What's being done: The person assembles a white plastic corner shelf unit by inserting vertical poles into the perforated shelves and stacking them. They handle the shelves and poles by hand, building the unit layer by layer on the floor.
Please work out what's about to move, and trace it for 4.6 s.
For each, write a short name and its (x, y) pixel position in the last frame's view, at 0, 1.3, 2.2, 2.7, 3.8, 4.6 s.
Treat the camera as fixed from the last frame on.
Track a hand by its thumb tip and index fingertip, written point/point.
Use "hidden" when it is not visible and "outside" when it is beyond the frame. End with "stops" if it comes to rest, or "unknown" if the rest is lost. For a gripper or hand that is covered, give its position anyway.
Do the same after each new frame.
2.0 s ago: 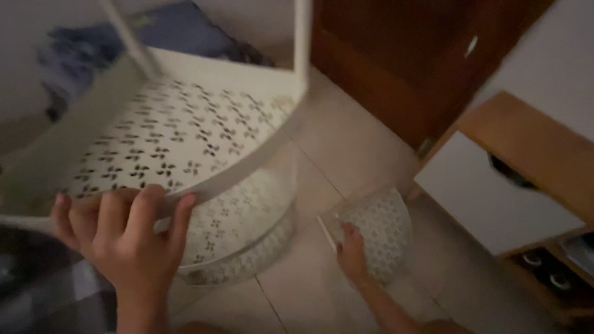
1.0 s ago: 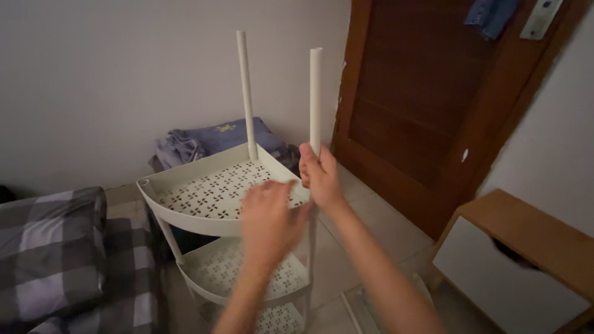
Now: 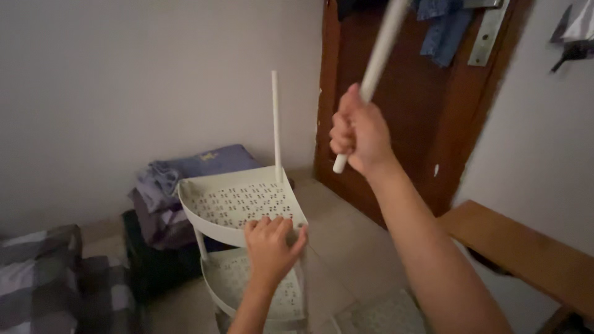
white plastic corner shelf unit: (255, 283) (281, 267) (263, 286) (240, 285) (234, 286) (263, 270)
white perforated corner tray: (241, 204) (246, 201) (242, 208) (235, 199) (231, 201) (253, 208)
white plastic pole: (371, 79) (332, 331) outside stops
white plastic pole: (277, 125) (277, 125) (289, 127) (282, 140) (314, 110) outside
left hand: (304, 226)/(290, 228) (292, 228)/(286, 236) (256, 255)/(246, 252) (230, 219)/(221, 202) (303, 211)/(290, 215) (307, 216)/(298, 221)
right hand: (358, 96)/(353, 125) outside (289, 159)/(295, 146) (287, 163)/(290, 174) (317, 109)/(323, 137) outside

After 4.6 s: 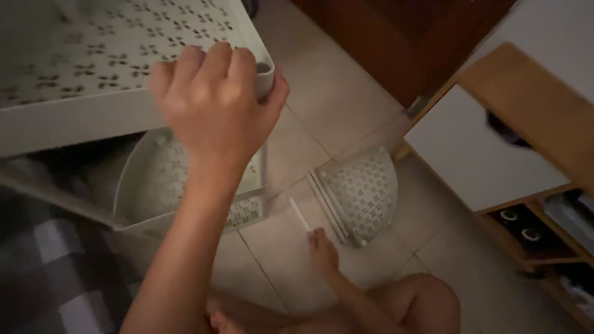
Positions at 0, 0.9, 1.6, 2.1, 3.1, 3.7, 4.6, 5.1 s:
white plastic corner shelf unit: (181, 186) (159, 205) (156, 210) (155, 218) (197, 203) (203, 243) (192, 240) (211, 209)
white perforated corner tray: (121, 60) (95, 86) (91, 62) (103, 69) (147, 46) (152, 66) (142, 93) (176, 66)
white plastic pole: (303, 223) (309, 210) stops
white plastic pole: hidden hidden hidden hidden (159, 143) (131, 149) (99, 156) (109, 141)
white plastic pole: (56, 199) (56, 199) (56, 199) (56, 199) (56, 199) (192, 198) (304, 75) (304, 75)
white plastic pole: hidden hidden (233, 156) (244, 168) (149, 85) stops
left hand: (258, 71)/(238, 85) (252, 119)/(226, 91) (254, 125)/(247, 98) (251, 128)/(255, 127) (88, 182)/(16, 177) (168, 177)/(173, 178) (117, 184)/(112, 167) (97, 107)/(61, 83)
right hand: (310, 235)/(315, 234) (315, 232)/(315, 211) (215, 105)/(216, 82) (211, 128)/(223, 109) (270, 57)/(266, 39) (126, 194)/(145, 150) (228, 186)/(258, 160) (319, 115)/(317, 96)

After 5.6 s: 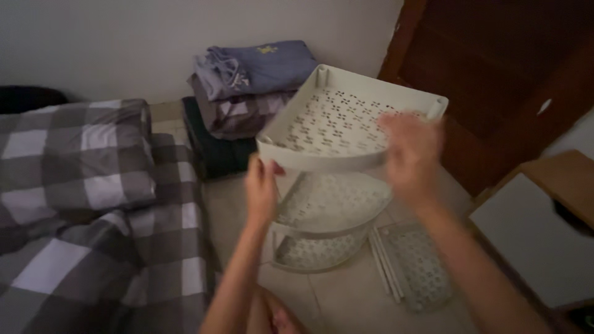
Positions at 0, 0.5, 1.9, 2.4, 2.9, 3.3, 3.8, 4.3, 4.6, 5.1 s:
white plastic corner shelf unit: (327, 212) (325, 238) (338, 223) (352, 211) (356, 210) (347, 207) (335, 216) (334, 213) (330, 211) (305, 206)
white perforated corner tray: (345, 121) (367, 126) (464, 126) (456, 264) (442, 249) stops
white plastic pole: (267, 193) (299, 214) (309, 196) (314, 191) (319, 192) (314, 191) (291, 204) (319, 229) (341, 239) (340, 227)
left hand: (269, 159)/(273, 159) (304, 187)/(310, 189) (294, 180)/(299, 192) (279, 177)/(285, 194) (279, 179)/(282, 201) (274, 189)/(281, 198) (297, 234)/(295, 228) (314, 272)/(310, 256) (331, 272)/(325, 258) (329, 263)/(318, 252)
right hand: (396, 142)/(381, 124) (309, 182)/(313, 169) (372, 195)/(382, 188) (408, 274)/(416, 271) (392, 262)/(391, 255) (393, 276)/(405, 259) (370, 222)/(375, 214) (289, 248)/(299, 253) (315, 256)/(323, 266) (314, 241)/(320, 258)

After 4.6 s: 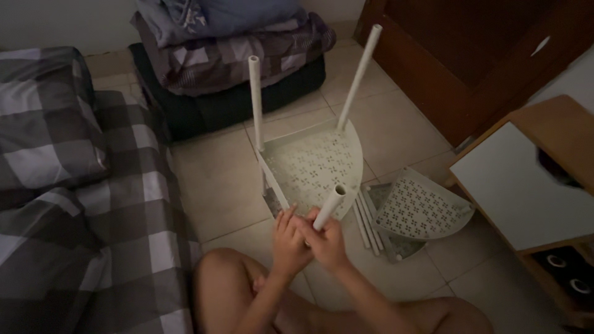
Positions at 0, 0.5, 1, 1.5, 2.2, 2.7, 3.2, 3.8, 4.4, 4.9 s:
white plastic corner shelf unit: (314, 172) (285, 168) (280, 162) (279, 147) (280, 149) (286, 168) (280, 164) (266, 152) stops
white plastic pole: (326, 212) (323, 199) (381, 152) (349, 218) (354, 203) (358, 212) stops
white plastic pole: (359, 77) (359, 77) (359, 77) (359, 77) (359, 77) (359, 77) (378, 117) (330, 149) (372, 93) (334, 230)
left hand: (318, 234)/(311, 221) (315, 226)/(303, 216) (312, 213)/(295, 212) (312, 200)/(294, 199) (308, 203)/(293, 200) (256, 179)/(248, 183) (298, 190)/(306, 180) (313, 187)/(310, 184) (314, 192)/(303, 196) (312, 192)/(300, 196)
right hand: (300, 222)/(308, 232) (298, 207)/(305, 224) (356, 174)/(360, 187) (356, 240)/(353, 226) (346, 204)/(347, 189) (345, 134)/(363, 114) (355, 156)/(354, 151) (303, 170)/(310, 172) (333, 121)/(339, 144) (334, 247)/(338, 243)

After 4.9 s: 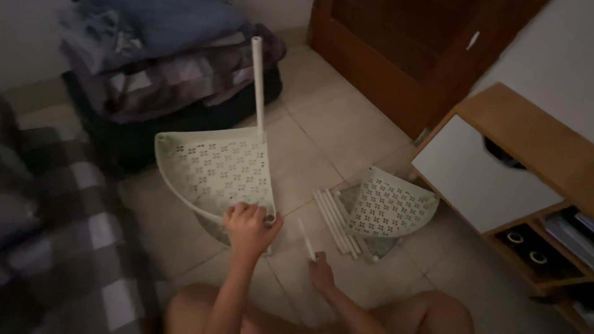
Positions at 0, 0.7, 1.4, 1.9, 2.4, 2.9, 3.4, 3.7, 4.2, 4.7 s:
white plastic corner shelf unit: (218, 181) (221, 177) (238, 194) (222, 196) (222, 197) (227, 196) (224, 193) (222, 194) (229, 192) (229, 198)
white plastic pole: (308, 243) (323, 221) (329, 233) hidden hidden hidden hidden hidden hidden hidden
white plastic pole: (259, 86) (259, 86) (307, 137) (299, 166) (299, 163) (327, 147) (322, 219) (322, 219) (322, 215) hidden
left hand: (276, 212)/(264, 219) (274, 215)/(264, 219) (235, 213)/(222, 212) (293, 212)/(286, 179) (291, 214)/(288, 178) (297, 220)/(289, 181) (295, 220)/(287, 181) (295, 218)/(288, 179) (300, 245)/(288, 236) (291, 228)/(287, 225)
right hand: (311, 259)/(315, 254) (326, 248)/(324, 236) (293, 171)/(295, 157) (284, 196)/(287, 190) (273, 176)/(277, 190) (315, 171)/(318, 181) (331, 251)/(328, 236) (334, 247)/(333, 233) (329, 247)/(329, 226) (316, 233)/(316, 210)

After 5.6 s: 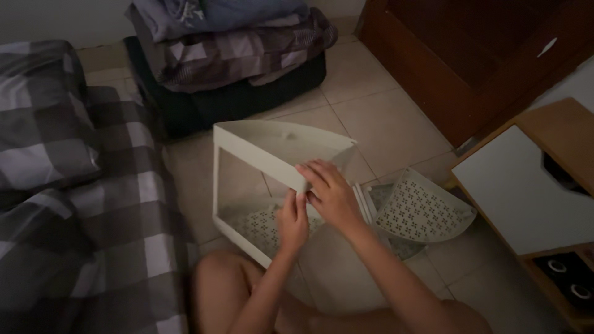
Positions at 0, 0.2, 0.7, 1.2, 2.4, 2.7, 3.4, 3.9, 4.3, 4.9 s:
white plastic corner shelf unit: (269, 190) (275, 186) (289, 185) (286, 189) (284, 166) (278, 185) (286, 184) (283, 212) (289, 203) (279, 187)
left hand: (300, 195)/(300, 186) (303, 193)/(303, 187) (274, 195)/(254, 181) (232, 160)/(238, 165) (314, 199)/(306, 180) (233, 196)/(203, 191) (235, 175)/(229, 175) (258, 169)/(255, 170) (269, 175)/(266, 175) (278, 175)/(272, 172)
right hand: (306, 193)/(300, 166) (311, 188)/(303, 163) (318, 186)/(311, 165) (348, 168)/(345, 142) (319, 161)/(315, 145) (336, 163)/(331, 157) (378, 151)/(375, 123) (290, 172)/(286, 131) (298, 168)/(293, 144) (307, 165)/(302, 139)

